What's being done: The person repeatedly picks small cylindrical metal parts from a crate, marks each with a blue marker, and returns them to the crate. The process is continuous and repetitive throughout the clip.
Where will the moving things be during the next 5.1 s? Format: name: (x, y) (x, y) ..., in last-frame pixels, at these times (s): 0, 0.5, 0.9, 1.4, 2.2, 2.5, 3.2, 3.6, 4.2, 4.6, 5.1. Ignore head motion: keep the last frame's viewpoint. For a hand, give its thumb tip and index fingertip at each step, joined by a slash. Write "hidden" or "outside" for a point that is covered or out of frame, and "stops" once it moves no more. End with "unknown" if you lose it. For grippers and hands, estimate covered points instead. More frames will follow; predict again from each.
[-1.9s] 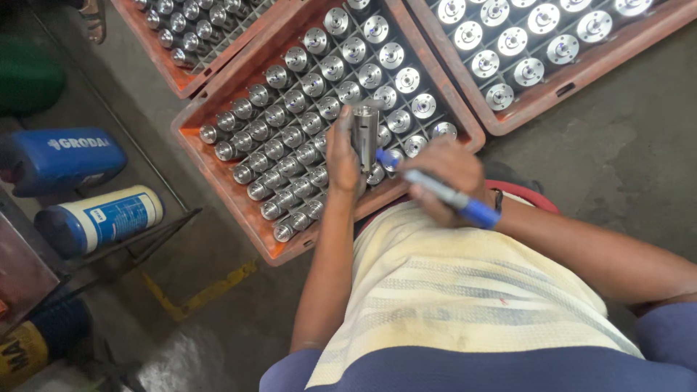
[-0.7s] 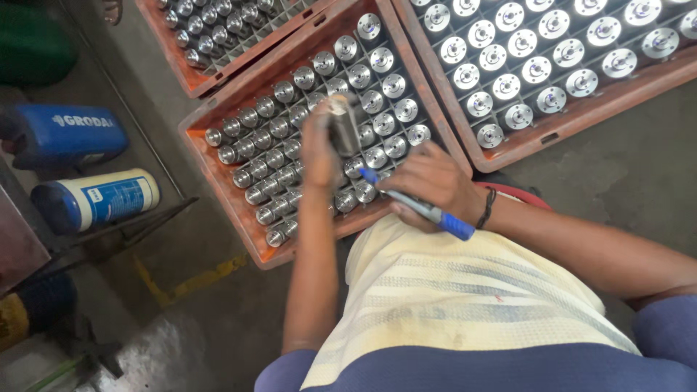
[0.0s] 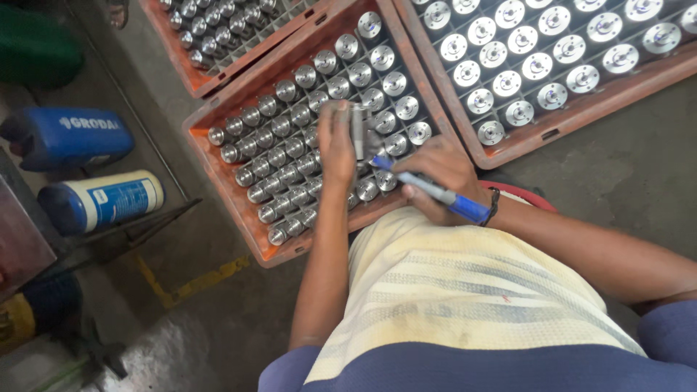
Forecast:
blue marker: (430, 189) (448, 169) (430, 194) (472, 179) (488, 175) (464, 200) (475, 195) (483, 179) (461, 193) (471, 189) (474, 181)
steel cylinder part: (358, 131) (429, 122) stops
steel cylinder part: (339, 87) (349, 87) (359, 120) (401, 141) (414, 101) stops
steel cylinder part: (326, 62) (326, 62) (326, 62) (326, 62) (381, 84) (387, 117) (416, 139) (398, 76) stops
steel cylinder part: (305, 76) (305, 76) (305, 76) (305, 76) (305, 76) (305, 76) (305, 76) (370, 105) (404, 148) (405, 152) (379, 79)
steel cylinder part: (285, 90) (285, 90) (285, 90) (285, 90) (285, 90) (285, 90) (285, 90) (285, 90) (285, 90) (285, 90) (346, 114)
left hand: (347, 104)/(352, 108) (362, 95)/(334, 88) (335, 99)/(361, 90) (394, 120)/(395, 110) (385, 88)/(364, 81) (351, 98)/(378, 91) (404, 120)/(404, 111) (385, 115)/(358, 102) (379, 130)/(399, 129) (390, 134)/(392, 124) (363, 119)/(334, 110)
right hand: (405, 186)/(400, 171) (421, 165)/(416, 146) (408, 191)/(399, 178) (447, 175)/(441, 159) (462, 171)/(458, 153) (445, 197)/(437, 183) (452, 192)/(445, 180) (461, 176)/(456, 162) (440, 186)/(434, 177) (449, 187)/(441, 173) (451, 180)/(444, 165)

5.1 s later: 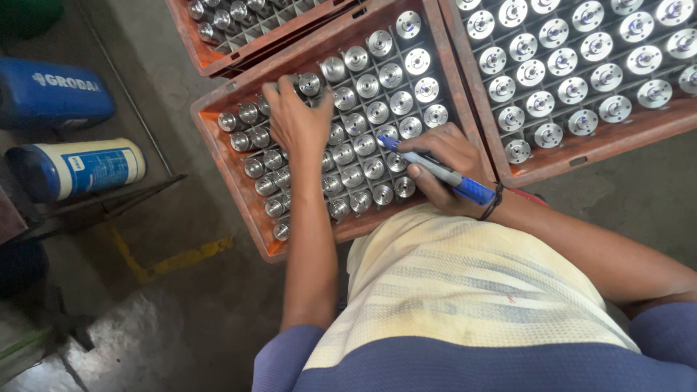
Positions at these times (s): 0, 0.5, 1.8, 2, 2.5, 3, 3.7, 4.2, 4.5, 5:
blue marker: (436, 169) (408, 184) (438, 151) (412, 170) (437, 148) (443, 148) (429, 174) (444, 153) (452, 142) (428, 168)
steel cylinder part: (309, 84) (330, 113) (301, 20) stops
steel cylinder part: hidden hidden (296, 73) (337, 96) (359, 105) (345, 89) (318, 57) stops
steel cylinder part: (344, 98) (344, 98) (344, 98) (344, 98) (344, 98) (344, 98) (364, 94) (357, 77) (342, 30) (342, 30)
steel cylinder part: (355, 124) (355, 124) (355, 124) (355, 124) (355, 124) (355, 124) (355, 124) (355, 124) (355, 124) (352, 86)
left hand: (329, 91)/(297, 79) (301, 88)/(335, 82) (313, 79)/(289, 63) (310, 75)/(339, 70) (359, 91)/(359, 78) (351, 86)/(325, 66) (345, 69)/(380, 70) (364, 71)/(358, 66) (360, 92)/(340, 84) (332, 79)/(363, 73)
right hand: (411, 165)/(405, 148) (386, 180)/(376, 165) (408, 148)/(398, 127) (389, 167)/(377, 152) (406, 146)/(398, 125) (413, 145)/(406, 126) (402, 168)/(394, 155) (412, 147)/(406, 130) (422, 138)/(416, 117) (401, 165)/(392, 148)

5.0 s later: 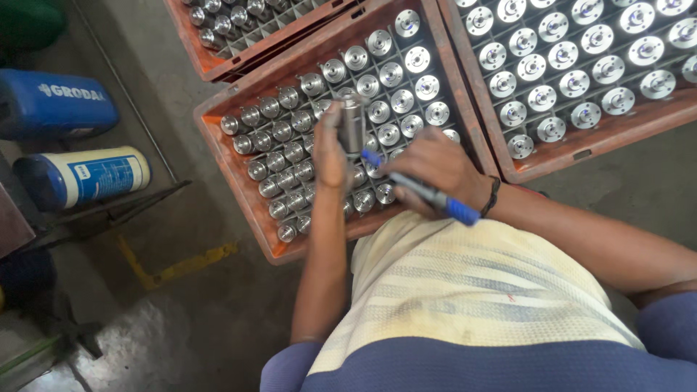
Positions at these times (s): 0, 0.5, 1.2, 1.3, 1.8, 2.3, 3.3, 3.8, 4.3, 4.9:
blue marker: (420, 188) (436, 176) (442, 170) (440, 173) (420, 186) (426, 177) (431, 145) (419, 154) (433, 124) (593, 38)
steel cylinder part: (352, 125) (363, 136) (352, 112) stops
steel cylinder part: hidden hidden (334, 133) (315, 133) (357, 145) (339, 128) (358, 99) stops
steel cylinder part: hidden hidden hidden hidden hidden hidden (297, 124) (351, 126) (321, 113) (335, 104)
left hand: (332, 108)/(360, 101) (361, 120)/(362, 101) (341, 136)/(320, 126) (325, 140)/(309, 117) (331, 123)/(340, 117) (349, 129)/(324, 113) (257, 125)/(285, 93) (328, 90)/(342, 80) (332, 109)/(314, 98) (323, 97)/(303, 86)
right hand: (397, 186)/(388, 172) (410, 171)/(401, 153) (415, 164)/(409, 147) (410, 172)/(402, 153) (394, 182)/(386, 167) (400, 173)/(392, 155) (407, 143)/(398, 127) (399, 152)/(385, 136) (408, 123)/(402, 104) (541, 61)/(600, 18)

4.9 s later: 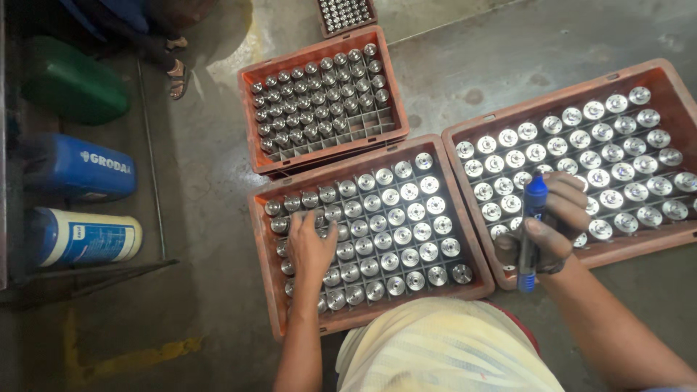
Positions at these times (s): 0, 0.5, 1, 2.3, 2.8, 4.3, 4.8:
blue marker: (530, 232) (540, 235) (448, 235) (410, 249) (415, 247) (408, 244) (399, 252)
steel cylinder part: (327, 194) (327, 194) (327, 194) (327, 194) (312, 185) (328, 185) (328, 185)
steel cylinder part: (309, 199) (309, 199) (309, 199) (309, 199) hidden (301, 185) (349, 224)
left hand: (335, 224)/(320, 212) (337, 222)/(317, 204) (345, 209)/(326, 199) (341, 208)/(330, 196) (311, 188)/(300, 171) (302, 190)/(287, 175) (338, 205)/(354, 203)
right hand: (501, 238)/(532, 222) (501, 245)/(526, 218) (427, 229)/(425, 213) (394, 247)/(387, 233) (395, 245)/(388, 232) (387, 244)/(382, 230) (377, 257)/(371, 244)

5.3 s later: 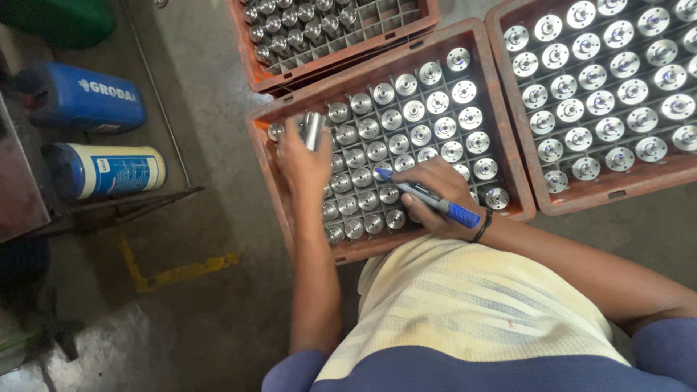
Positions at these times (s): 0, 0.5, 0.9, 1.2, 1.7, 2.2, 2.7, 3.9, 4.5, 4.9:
blue marker: (427, 197) (429, 196) (412, 216) (422, 209) (424, 200) (402, 221) (413, 207) (398, 212) (401, 207) (406, 199)
steel cylinder part: (317, 145) (309, 148) (357, 162) (360, 170) (325, 139) stops
steel cylinder part: (332, 164) (332, 164) (332, 164) (332, 164) (332, 164) (339, 168) (351, 178) hidden (333, 158) (333, 158)
steel cylinder part: (313, 170) (313, 170) (313, 170) (313, 170) (313, 170) (313, 170) (313, 170) (347, 171) (316, 171) (314, 165)
left hand: (323, 129)/(300, 116) (323, 149)/(306, 135) (339, 142)/(364, 136) (357, 150)/(353, 135) (325, 152)/(312, 139) (320, 153)/(339, 139) (342, 162)/(345, 147) (321, 154)/(331, 143) (317, 157)/(311, 152) (310, 185)/(284, 172)
right hand: (403, 197)/(396, 182) (406, 195)/(398, 179) (391, 214)/(382, 201) (395, 207)/(388, 192) (400, 200)/(393, 184) (384, 217)/(375, 204) (387, 215)/(378, 202) (374, 217)/(363, 206) (380, 210)/(371, 197) (385, 201)/(378, 186)

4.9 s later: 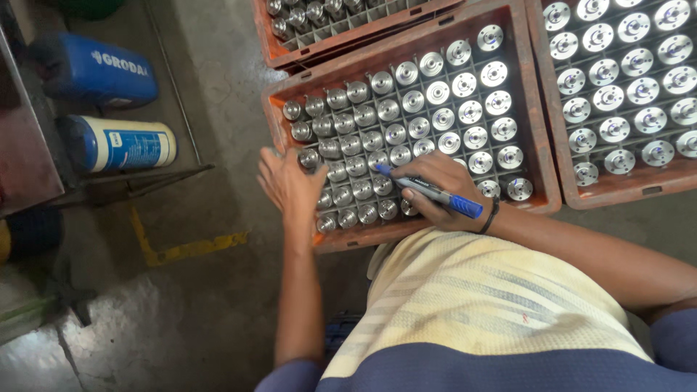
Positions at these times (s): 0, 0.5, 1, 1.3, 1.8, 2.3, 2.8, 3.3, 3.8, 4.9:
blue marker: (428, 191) (410, 207) (423, 200) (428, 194) (430, 192) (417, 199) (414, 207) (427, 190) (425, 194) (426, 184)
steel cylinder part: (308, 158) (347, 167) (358, 173) (306, 158) (308, 168) (308, 168) (308, 168) (310, 155) hidden hidden
steel cylinder part: (301, 131) (301, 131) (301, 131) (301, 131) (301, 131) (357, 151) (346, 159) (303, 128) hidden hidden
steel cylinder part: (322, 127) (322, 127) (322, 127) (322, 127) (322, 127) (322, 127) (322, 127) (322, 127) (303, 134) (313, 129)
left hand: (325, 170)/(299, 156) (322, 145)/(346, 138) (345, 155)/(352, 142) (320, 163)/(296, 147) (310, 139)/(289, 128) (332, 130)/(355, 120) (334, 139)/(338, 128) (323, 160)/(308, 140) (296, 131)/(289, 113) (325, 126)/(311, 112)
right hand: (405, 191)/(399, 175) (388, 210)/(379, 195) (399, 208)/(388, 196) (403, 195)/(395, 180) (406, 192)/(400, 177) (389, 204)/(381, 190) (396, 204)/(387, 192) (404, 190)/(397, 175) (400, 195)/(394, 180) (405, 186)/(398, 169)

